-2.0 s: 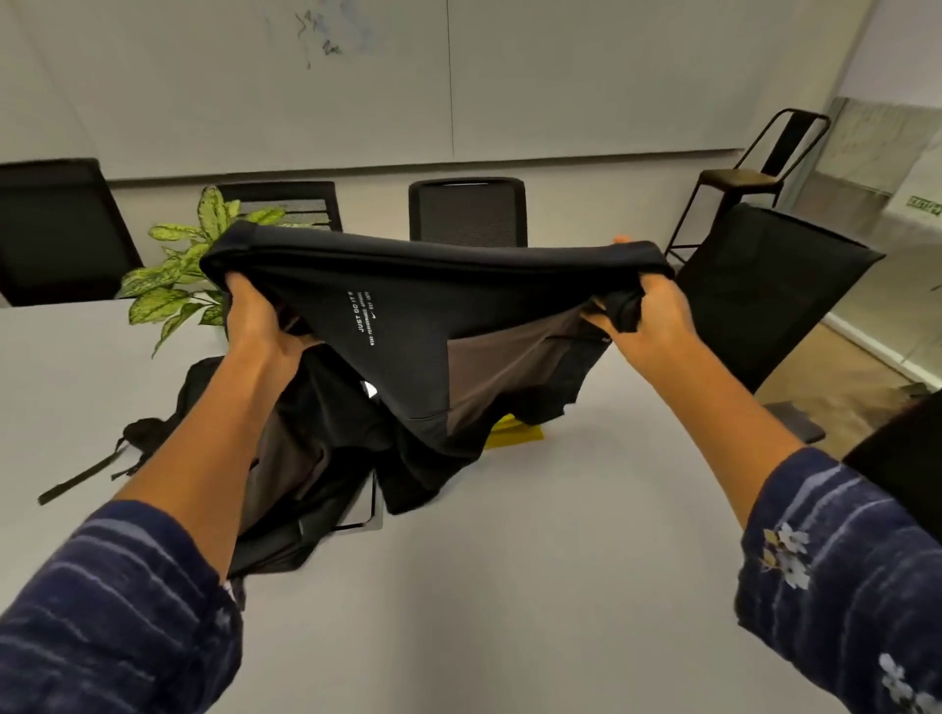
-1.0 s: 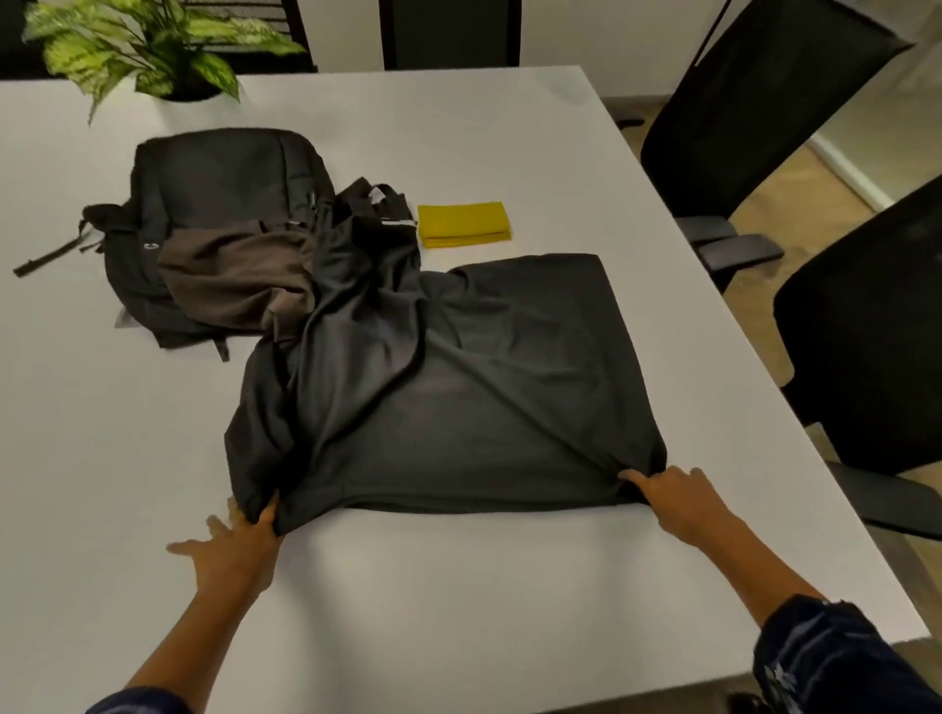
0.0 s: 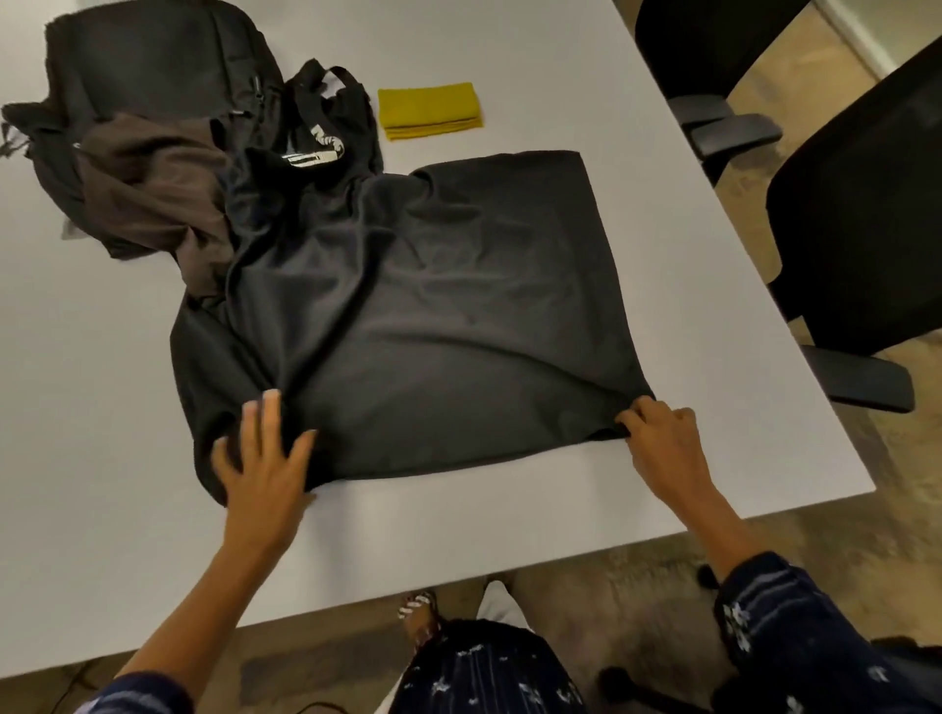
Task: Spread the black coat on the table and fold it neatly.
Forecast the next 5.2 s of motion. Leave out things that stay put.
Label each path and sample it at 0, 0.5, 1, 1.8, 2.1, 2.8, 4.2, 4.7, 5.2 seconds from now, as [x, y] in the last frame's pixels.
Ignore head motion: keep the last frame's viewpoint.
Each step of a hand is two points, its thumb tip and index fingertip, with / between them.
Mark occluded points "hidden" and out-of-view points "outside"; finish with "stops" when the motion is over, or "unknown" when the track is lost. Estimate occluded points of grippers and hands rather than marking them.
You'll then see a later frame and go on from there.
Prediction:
black hooded coat with brown hood: [405, 324] [398, 335] [399, 333] [415, 330] [419, 326] [417, 324] [378, 340] [373, 329] [380, 331]
left hand: [298, 512]/[298, 452] [304, 551]/[310, 522] [473, 481]/[483, 454] [478, 465]/[461, 474] [395, 463]/[339, 428] [379, 464]/[308, 417] [265, 415]/[240, 399] [280, 370]/[256, 389] [385, 299]/[350, 268]
right hand: [653, 454]/[636, 434] [638, 470]/[634, 460] [622, 449]/[629, 457] [591, 346]/[597, 324] [536, 382]/[563, 345] [543, 385]/[584, 349] [364, 378]/[390, 347] [372, 343]/[399, 321] [452, 289]/[476, 255]

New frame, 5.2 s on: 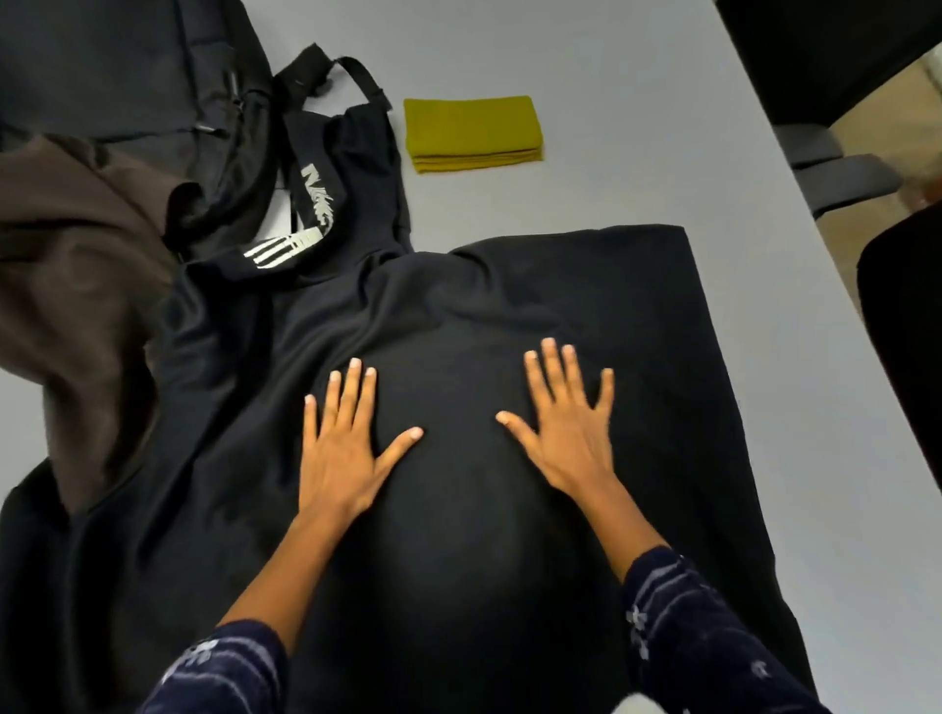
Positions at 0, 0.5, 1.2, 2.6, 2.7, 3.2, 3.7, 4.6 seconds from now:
black hooded coat with brown hood: [405, 471] [430, 446] [435, 408] [448, 372] [452, 379] [416, 394] [388, 393] [377, 380]
left hand: [414, 429]/[363, 371] [401, 379]/[346, 345] [355, 230]/[364, 211] [440, 279]/[390, 226] [437, 282]/[393, 224] [241, 316]/[236, 297] [127, 283]/[42, 237] [269, 256]/[228, 231]
right hand: [505, 411]/[535, 356] [619, 352]/[641, 315] [652, 224]/[638, 228] [602, 235]/[643, 201] [604, 233]/[647, 203] [478, 275]/[482, 241] [283, 200]/[268, 138] [296, 114]/[313, 106]

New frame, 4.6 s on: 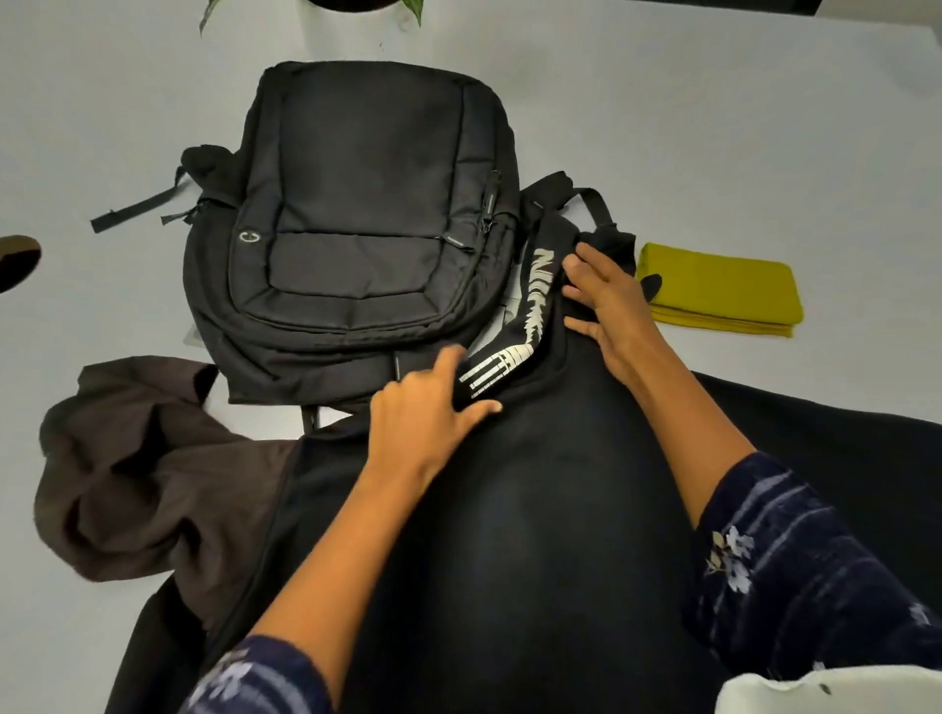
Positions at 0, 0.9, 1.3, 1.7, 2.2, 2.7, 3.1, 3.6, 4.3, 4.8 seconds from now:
black hooded coat with brown hood: [574, 574] [569, 607] [581, 565] [565, 510] [602, 550] [582, 560] [621, 631] outside outside outside
left hand: [492, 394]/[456, 354] [488, 595]/[454, 510] [507, 313]/[507, 297] [565, 280]/[523, 235] [609, 275]/[563, 163] [511, 269]/[482, 237] [403, 344]/[381, 340] [352, 464]/[323, 453] [318, 700]/outside outside/[526, 642]
right hand: [564, 259]/[572, 246] [549, 618]/[579, 542] [630, 383]/[620, 374] [625, 306]/[626, 288] [684, 226]/[697, 176] [835, 446]/[811, 390] outside outside outside outside

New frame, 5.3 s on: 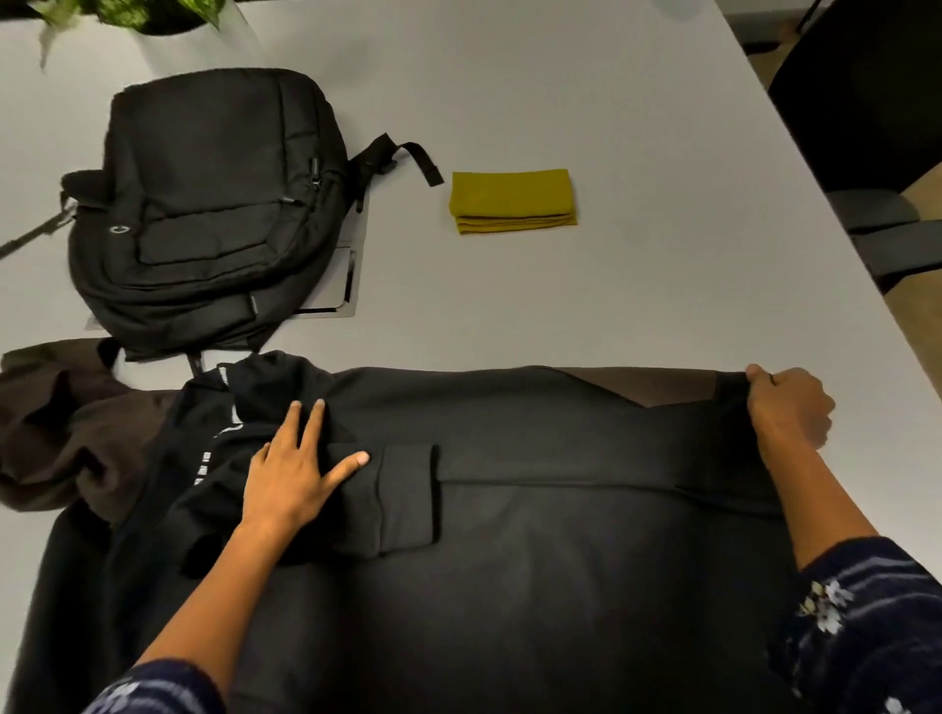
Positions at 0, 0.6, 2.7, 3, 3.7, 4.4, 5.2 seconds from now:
black hooded coat with brown hood: [427, 559] [436, 536] [426, 549] [413, 534] [418, 527] [403, 523] [384, 521]
left hand: [363, 453]/[319, 398] [288, 394]/[266, 358] [234, 442]/[234, 427] [234, 393]/[246, 391] [231, 398]/[227, 384] [314, 465]/[337, 442] [337, 446]/[329, 411]
right hand: [758, 367]/[766, 394] [623, 388]/[658, 356] unknown

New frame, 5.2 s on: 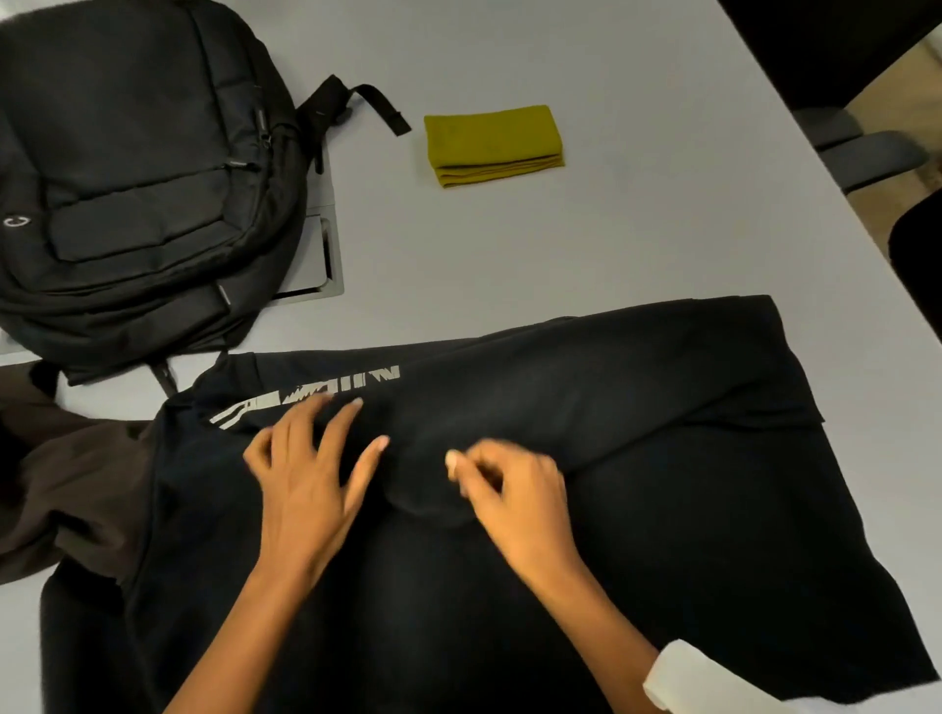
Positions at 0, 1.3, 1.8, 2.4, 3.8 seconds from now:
black hooded coat with brown hood: [449, 508] [483, 507] [483, 508] [475, 538] [483, 586]
left hand: [379, 440]/[354, 403] [388, 459]/[305, 385] [349, 451]/[259, 399] [429, 548]/[364, 492] outside
right hand: [451, 453]/[455, 476] [665, 359]/[726, 324] [610, 379]/[670, 335] [578, 532]/[605, 449] [829, 662]/[812, 628]

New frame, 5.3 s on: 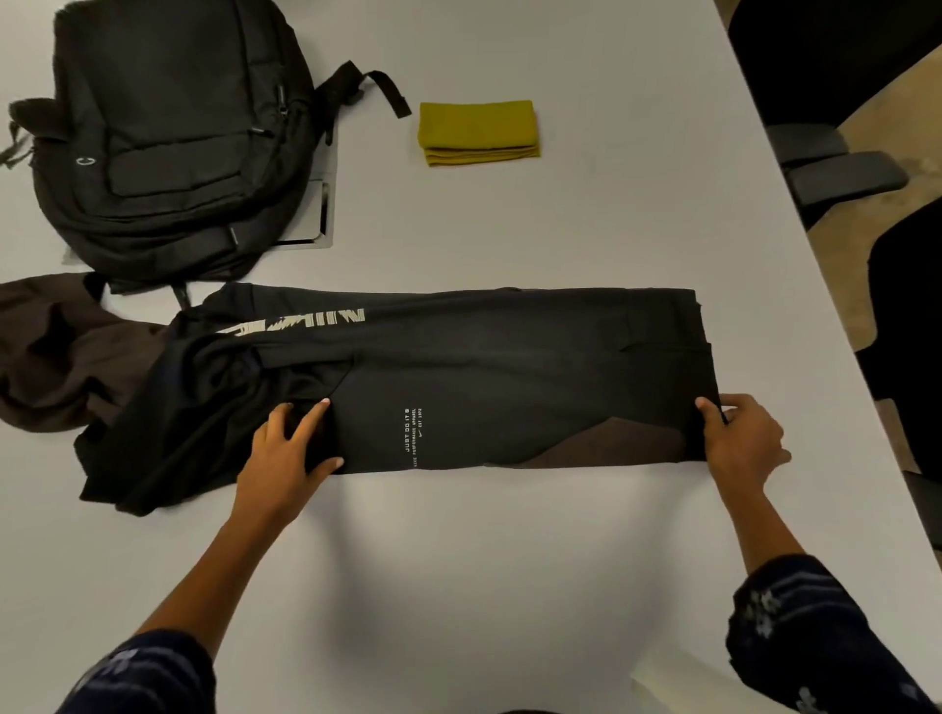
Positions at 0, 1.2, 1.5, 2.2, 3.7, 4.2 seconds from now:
black hooded coat with brown hood: [412, 380] [394, 387] [383, 388] [326, 419] [383, 388] [382, 392]
left hand: [339, 461]/[320, 402] [205, 478]/[182, 438] [149, 463]/[130, 465] [260, 444]/[251, 416] [198, 459]/[210, 455] [190, 447]/[201, 449]
right hand: [705, 400]/[724, 406] [403, 450]/[433, 394] [382, 451]/[420, 396] [348, 435]/[321, 461] [370, 297]/[384, 323] [351, 310]/[360, 306]

